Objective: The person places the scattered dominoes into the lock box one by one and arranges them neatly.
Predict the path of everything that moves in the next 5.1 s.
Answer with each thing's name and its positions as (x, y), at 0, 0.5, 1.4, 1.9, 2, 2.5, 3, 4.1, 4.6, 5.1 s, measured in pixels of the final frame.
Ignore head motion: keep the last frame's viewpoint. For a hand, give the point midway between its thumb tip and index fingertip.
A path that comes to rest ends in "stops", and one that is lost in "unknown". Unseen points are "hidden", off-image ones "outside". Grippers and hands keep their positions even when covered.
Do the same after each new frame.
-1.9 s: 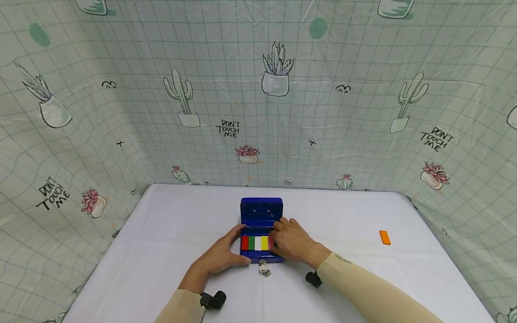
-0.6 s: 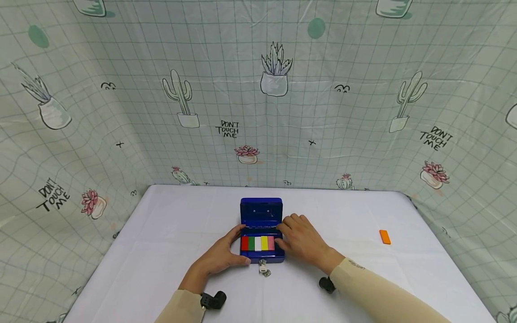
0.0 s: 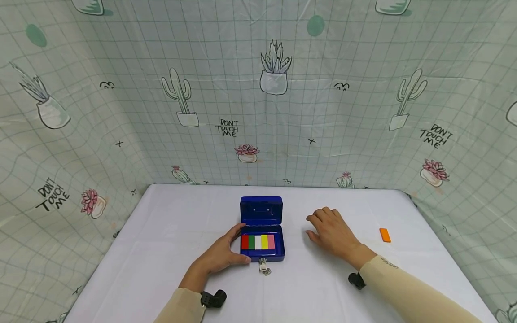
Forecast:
orange domino: (385, 235) (385, 235) (385, 235) (385, 235) (385, 235) (385, 235) (384, 235) (379, 232) (374, 233) (364, 230)
right hand: (309, 224) (325, 223) (354, 224) (373, 227) (376, 228) (385, 232) (383, 234) (380, 231) (376, 232) (366, 229)

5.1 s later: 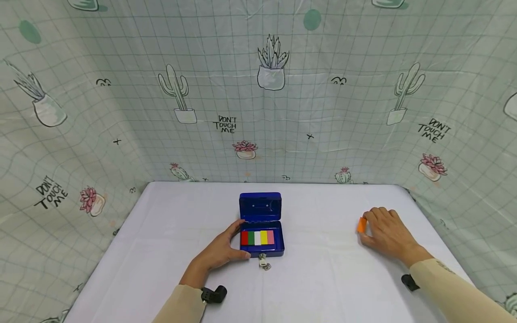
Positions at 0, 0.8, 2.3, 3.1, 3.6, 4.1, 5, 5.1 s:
orange domino: (362, 225) (349, 224) (319, 223) (307, 222) (297, 223) (288, 225) (276, 232) (275, 232)
right hand: (364, 225) (351, 223) (322, 222) (311, 221) (301, 221) (290, 224) (278, 231) (278, 232)

